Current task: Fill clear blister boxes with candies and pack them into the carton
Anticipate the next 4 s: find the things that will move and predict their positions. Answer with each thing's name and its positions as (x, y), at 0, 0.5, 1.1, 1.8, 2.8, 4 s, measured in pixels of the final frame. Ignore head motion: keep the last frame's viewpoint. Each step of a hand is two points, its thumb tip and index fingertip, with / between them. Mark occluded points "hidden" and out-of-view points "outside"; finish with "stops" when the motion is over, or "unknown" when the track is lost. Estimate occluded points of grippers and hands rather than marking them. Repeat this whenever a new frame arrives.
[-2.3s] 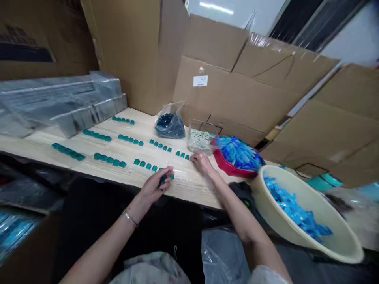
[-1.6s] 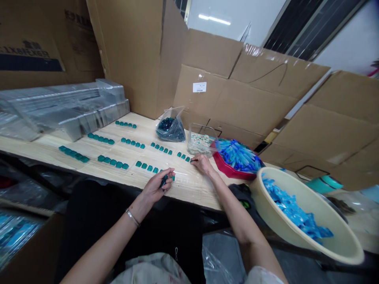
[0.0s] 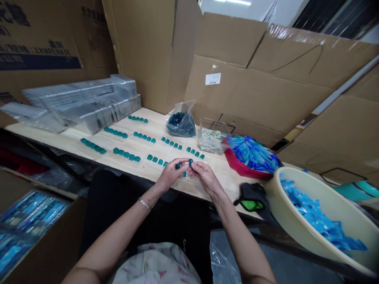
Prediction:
teal square candy: (191, 161) (190, 162) (190, 164) (192, 166) (207, 160) (206, 160)
handful of teal candies: (179, 166) (179, 166) (183, 168) hidden (182, 177) hidden
left hand: (189, 165)/(190, 160) (189, 166)/(191, 164) (189, 168)/(190, 168) (190, 168)/(194, 165) (189, 164)/(192, 167) (190, 166)/(189, 165)
right hand: (192, 163)/(189, 169) (191, 164)/(189, 170) (193, 167)/(189, 163) (195, 166)/(193, 164) (209, 160)/(205, 160) (191, 168)/(192, 166)

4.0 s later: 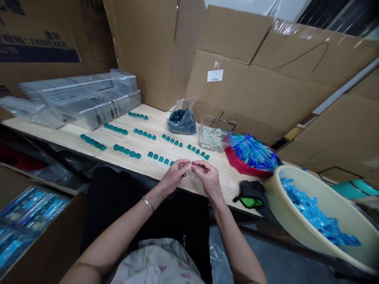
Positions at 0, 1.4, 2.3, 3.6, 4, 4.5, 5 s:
teal square candy: hidden hidden (176, 173) (191, 169) (203, 173) (197, 172) (195, 171)
left hand: (191, 163)/(190, 162) (184, 182)/(188, 183) (173, 158)/(182, 160) (190, 171)/(193, 166) (194, 179)/(199, 177) (193, 185)/(197, 187) (194, 173)/(198, 172)
right hand: (193, 166)/(193, 163) (195, 172)/(190, 172) (188, 174)/(186, 170) (194, 172)/(191, 168) (206, 174)/(205, 172) (200, 174)/(196, 173) (202, 175)/(198, 167)

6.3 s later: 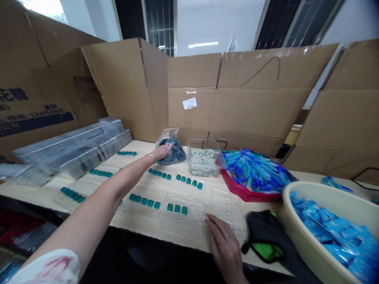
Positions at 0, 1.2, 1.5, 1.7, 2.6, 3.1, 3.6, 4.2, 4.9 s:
teal square candy: hidden hidden (197, 205) (195, 206) (195, 213) (188, 212) hidden hidden hidden
handful of teal candies: hidden (184, 209) (182, 215) (182, 213) (176, 226) (178, 225) (170, 223) (173, 216) (173, 212)
left hand: (173, 150)/(173, 146) (192, 200)/(194, 198) (189, 203)/(192, 201) (192, 210)/(192, 208) (182, 229)/(185, 225) (181, 227)/(185, 227) (179, 218)/(183, 219) (184, 216)/(185, 213) (183, 213)/(184, 210)
right hand: (214, 231)/(205, 221) (199, 206)/(199, 199) (199, 208)/(201, 202) (198, 210)/(199, 203) (197, 217)/(196, 213) (191, 216)/(186, 213) (187, 216)/(184, 211) (188, 210)/(188, 208) (188, 212)/(188, 208)

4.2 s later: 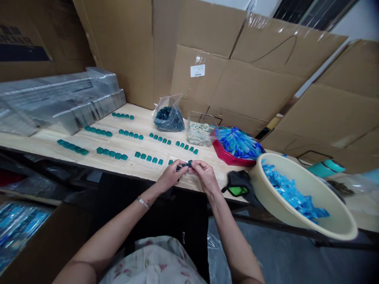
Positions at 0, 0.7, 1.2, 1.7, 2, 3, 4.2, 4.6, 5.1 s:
handful of teal candies: (179, 168) (179, 166) (181, 167) (176, 163) (180, 167) hidden (191, 176) (190, 171) hidden
left hand: (189, 167)/(188, 167) (188, 166)/(187, 165) (186, 167)/(187, 166) (181, 163)/(182, 162) (185, 167)/(186, 166) (184, 179)/(185, 179) (199, 167)/(201, 170) stops
right hand: (193, 163)/(191, 163) (193, 165)/(191, 163) (189, 168)/(188, 162) (192, 169)/(188, 163) (189, 169)/(186, 162) (197, 171)/(193, 168) (198, 170)/(198, 168) (205, 169)/(205, 165) (203, 171)/(201, 165)

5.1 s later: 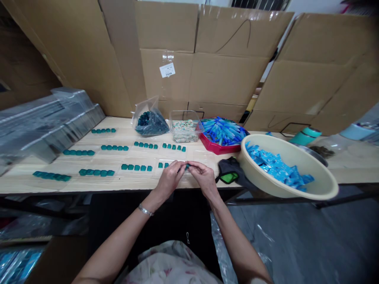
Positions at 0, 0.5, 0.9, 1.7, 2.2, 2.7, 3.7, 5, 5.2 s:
teal square candy: (187, 166) (187, 167) (186, 168) (208, 151) (206, 152) stops
teal square candy: hidden hidden hidden hidden hidden hidden (183, 168) (205, 156) (205, 157)
left hand: (186, 167)/(189, 165) (185, 169)/(188, 168) (183, 169)/(187, 167) (188, 177)/(190, 176) (188, 176)/(189, 177) (177, 159)/(184, 165) (181, 165)/(179, 169) (187, 169)/(189, 174) (187, 169)/(188, 173)
right hand: (189, 168)/(187, 162) (190, 170)/(185, 163) (189, 168)/(187, 162) (210, 152)/(206, 150) (208, 153)/(203, 154) (192, 161)/(190, 158) (186, 170)/(188, 167) (206, 157)/(205, 155) (206, 157)/(204, 157)

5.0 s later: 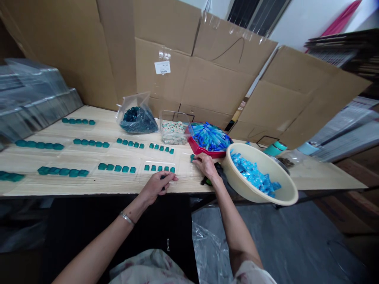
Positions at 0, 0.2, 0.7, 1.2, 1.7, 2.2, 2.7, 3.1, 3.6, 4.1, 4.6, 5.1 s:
teal square candy: hidden hidden hidden (169, 167) (170, 169) (172, 170) (175, 172) (174, 171) (175, 173) (196, 166) (192, 166) (191, 167)
left hand: (175, 173)/(176, 178) (176, 173)/(176, 177) (163, 161)/(171, 168) (167, 166)/(171, 166) (168, 170)/(171, 167) (170, 173)/(173, 172) (171, 175)/(173, 174) (171, 174)/(172, 174) (172, 176)/(175, 173) (179, 179)/(179, 180) (175, 171)/(176, 176) (165, 161)/(172, 167)
right hand: (194, 161)/(193, 159) (194, 160)/(191, 161) (175, 170)/(173, 168) (170, 167)/(170, 165) (173, 167)/(171, 166) (174, 174)/(169, 166) (174, 174)/(175, 165) (177, 175)/(175, 166) (177, 178)/(176, 169) (197, 168)/(196, 165) (194, 166)/(189, 166) (172, 179)/(169, 173)

